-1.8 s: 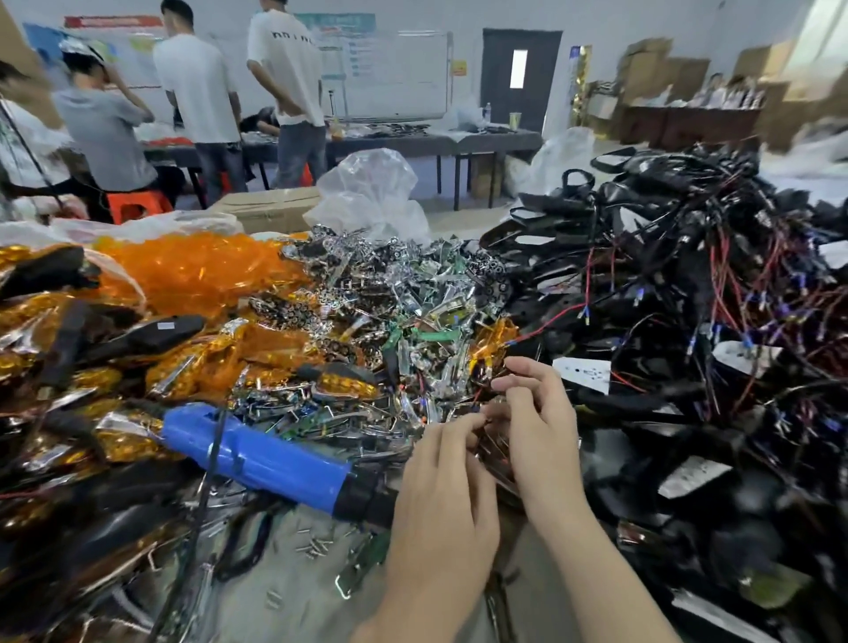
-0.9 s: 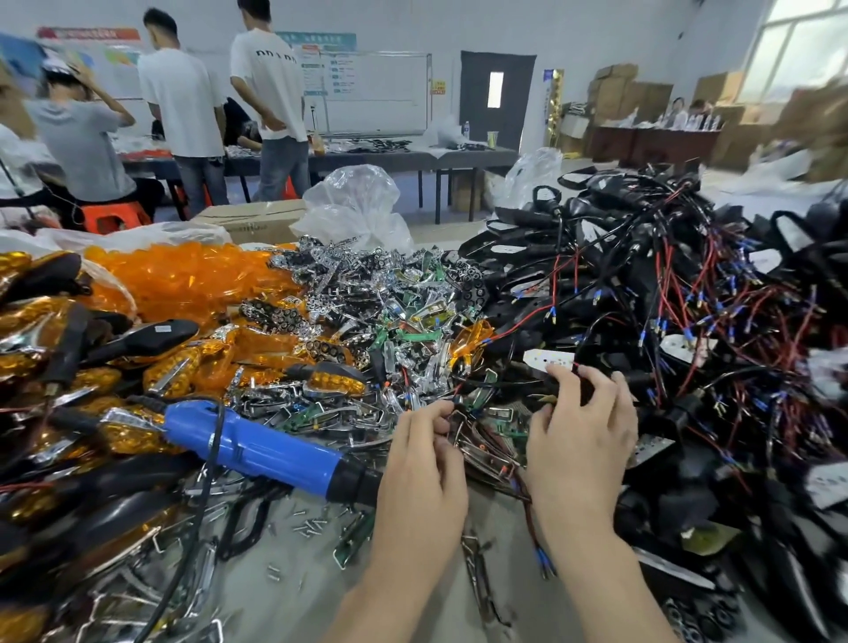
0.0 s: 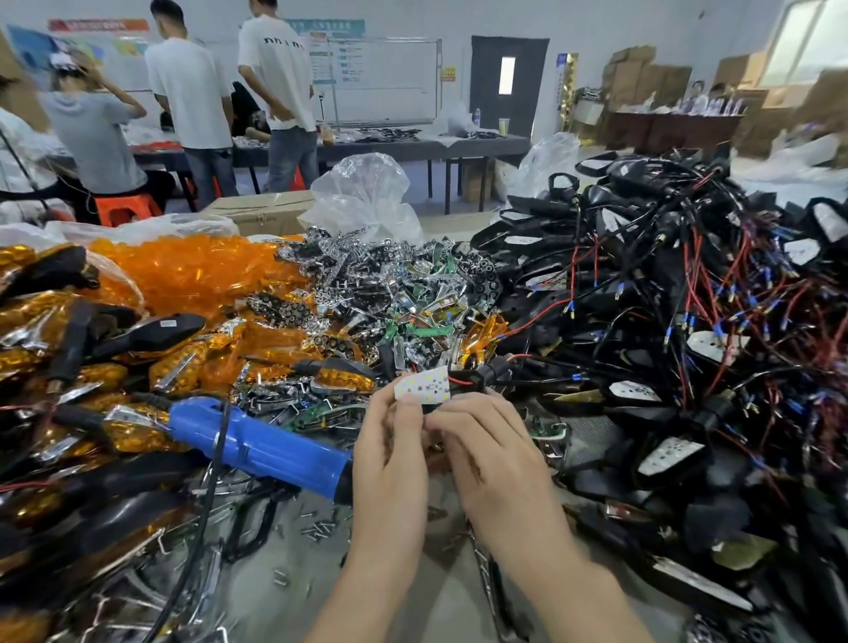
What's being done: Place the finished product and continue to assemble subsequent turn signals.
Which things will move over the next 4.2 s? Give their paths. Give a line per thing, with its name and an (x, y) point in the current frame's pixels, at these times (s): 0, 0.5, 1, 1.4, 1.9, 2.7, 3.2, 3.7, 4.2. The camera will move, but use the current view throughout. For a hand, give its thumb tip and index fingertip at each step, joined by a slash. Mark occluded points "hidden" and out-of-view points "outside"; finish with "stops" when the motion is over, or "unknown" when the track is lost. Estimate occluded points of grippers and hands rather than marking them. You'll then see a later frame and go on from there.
black turn signal housing with wired white LED board: (444, 391) (377, 390) (352, 410) (374, 421) (388, 427) (397, 420) stops
left hand: (411, 394)/(433, 383) (325, 380)/(346, 376) (302, 402)/(318, 387) (333, 413)/(339, 402) (347, 412)/(355, 407) (364, 422)/(366, 408) (361, 427)/(369, 390) (363, 420)/(379, 397) (358, 424)/(382, 397)
right hand: (444, 429)/(424, 420) (433, 370)/(409, 395) (449, 382)/(422, 381) (461, 382)/(436, 379) (428, 402)/(425, 392) (432, 400)/(430, 390) (433, 400)/(433, 386) (434, 399)/(431, 381) (438, 399)/(432, 377)

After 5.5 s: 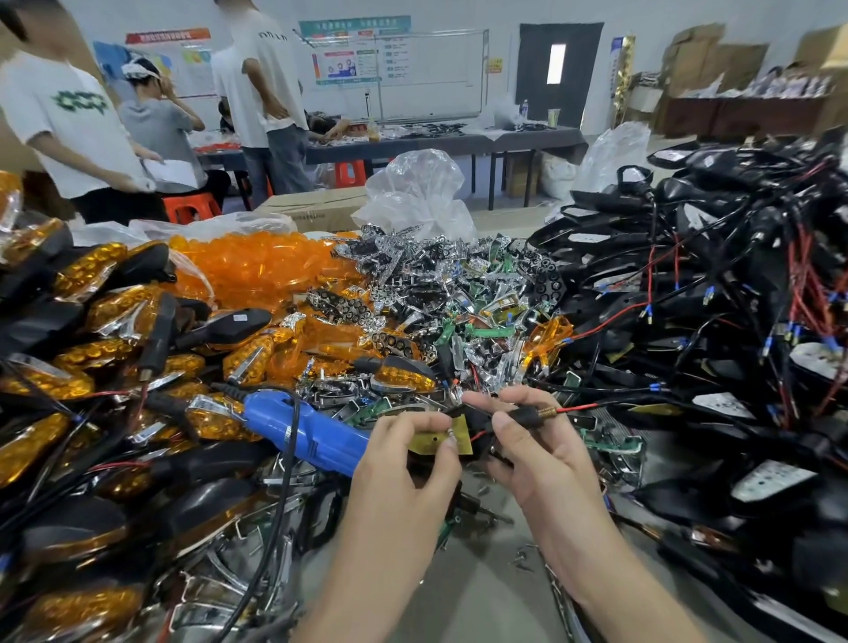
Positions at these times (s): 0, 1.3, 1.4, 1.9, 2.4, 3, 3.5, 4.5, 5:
left hand: (454, 439)/(456, 431) (444, 439)/(454, 418) (440, 435)/(452, 422) (424, 408)/(432, 414) (416, 408)/(431, 428) (433, 422)/(454, 407) (432, 427)/(453, 416) stops
right hand: (500, 416)/(499, 398) (519, 412)/(518, 391) (517, 414)/(517, 391) (503, 419)/(509, 394) (491, 426)/(512, 400) (503, 418)/(518, 392) (508, 419)/(512, 389) (509, 415)/(513, 392) (496, 425)/(508, 402)

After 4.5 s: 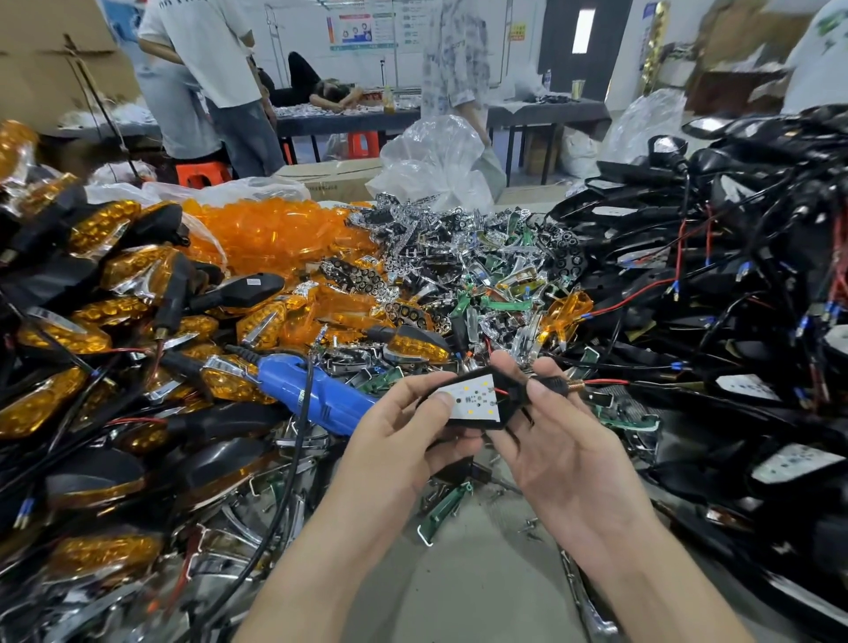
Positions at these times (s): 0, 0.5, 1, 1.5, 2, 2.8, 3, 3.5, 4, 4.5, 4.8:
black turn signal housing with wired white LED board: (480, 399) (474, 397) (459, 388) (457, 388) (470, 388) (483, 396) (481, 397) (482, 396) (483, 397) (483, 400) (489, 406)
left hand: (447, 394)/(463, 383) (445, 392)/(461, 382) (430, 383)/(444, 366) (429, 384)/(445, 365) (443, 387)/(457, 370) (453, 394)/(464, 379) (452, 396)/(463, 381) (457, 396)/(466, 382) (459, 397)/(469, 383) (461, 402)/(471, 386) (466, 405)/(477, 391)
right hand: (526, 385)/(531, 362) (511, 394)/(526, 371) (562, 364)/(539, 351) (566, 368)/(542, 358) (582, 368)/(555, 357) (497, 395)/(499, 367) (499, 395)/(496, 366) (502, 397)/(494, 369) (503, 397)/(494, 370) (501, 401)/(498, 373) (490, 401)/(478, 393)

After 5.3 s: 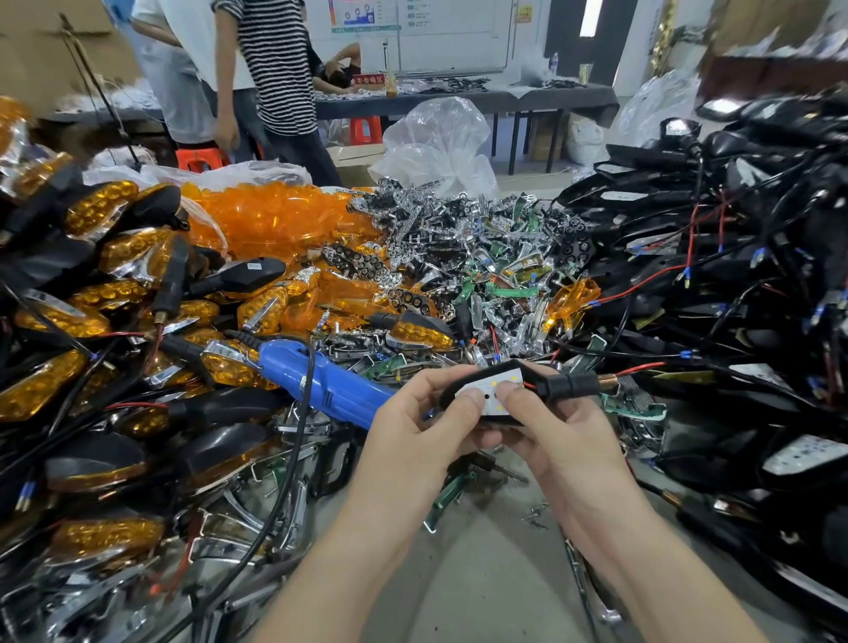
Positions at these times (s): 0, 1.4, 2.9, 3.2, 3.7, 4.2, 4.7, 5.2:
chrome multi-hole reflector insert: hidden hidden (378, 285) (407, 426) (465, 471) (463, 467) (422, 396) (406, 383)
left hand: (477, 392)/(489, 376) (487, 401)/(491, 388) (356, 283)/(364, 258) (395, 404)/(428, 407) (473, 432)/(491, 396) (469, 428)/(486, 403) (411, 374)/(443, 353) (422, 398)/(398, 353)
right hand: (494, 388)/(491, 374) (498, 402)/(511, 372) (493, 394)/(495, 374) (494, 393)/(491, 380) (499, 388)/(496, 375) (497, 389)/(500, 377) (498, 392)/(493, 381) (495, 393)/(490, 385)

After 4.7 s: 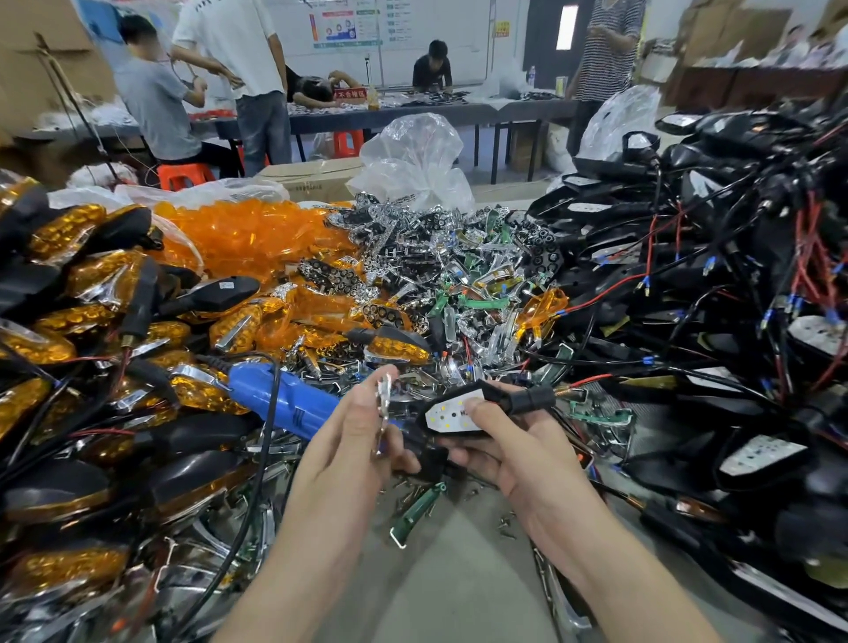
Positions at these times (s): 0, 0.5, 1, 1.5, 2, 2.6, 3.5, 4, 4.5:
chrome multi-hole reflector insert: (383, 411) (369, 398) (393, 397) (406, 413) (404, 409) (311, 417) (407, 416) (398, 421) (409, 422)
left hand: (370, 390)/(405, 368) (383, 413)/(362, 368) (391, 408)/(384, 367) (426, 422)/(415, 387) (419, 420)/(412, 383) (327, 373)/(348, 364) (416, 430)/(426, 397) (412, 432)/(418, 402) (422, 437)/(432, 403)
right hand: (464, 404)/(462, 392) (461, 404)/(459, 396) (528, 364)/(462, 385) (528, 370)/(468, 373) (512, 360)/(463, 371) (515, 361)/(469, 365) stops

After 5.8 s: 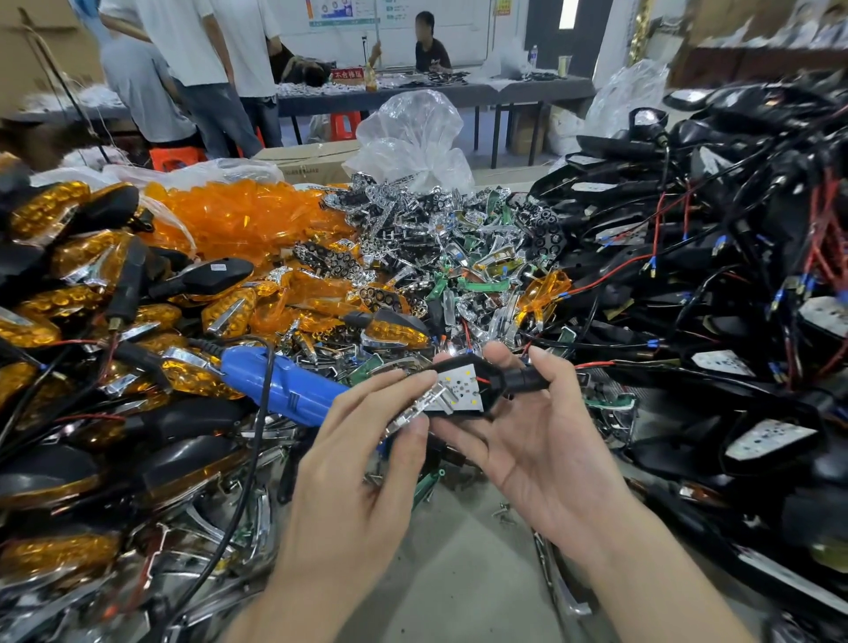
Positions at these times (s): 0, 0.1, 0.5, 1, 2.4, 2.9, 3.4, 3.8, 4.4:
chrome multi-hole reflector insert: (416, 406) (418, 406) (411, 400) (406, 401) (382, 375) (401, 388) (435, 393) (445, 396) (445, 398)
left hand: (412, 417)/(427, 369) (414, 418)/(431, 372) (416, 420)/(434, 375) (410, 414)/(420, 372) (399, 391)/(370, 333) (424, 409)/(398, 352) (425, 419)/(419, 359) (437, 425)/(434, 368) (437, 426)/(436, 373)
right hand: (517, 344)/(475, 350) (516, 344)/(476, 351) (518, 345)/(476, 352) (518, 342)/(477, 349) (516, 342)/(473, 349) (515, 341)/(470, 347) (510, 346)/(468, 351) (510, 350)/(464, 356) (505, 353)/(459, 361)

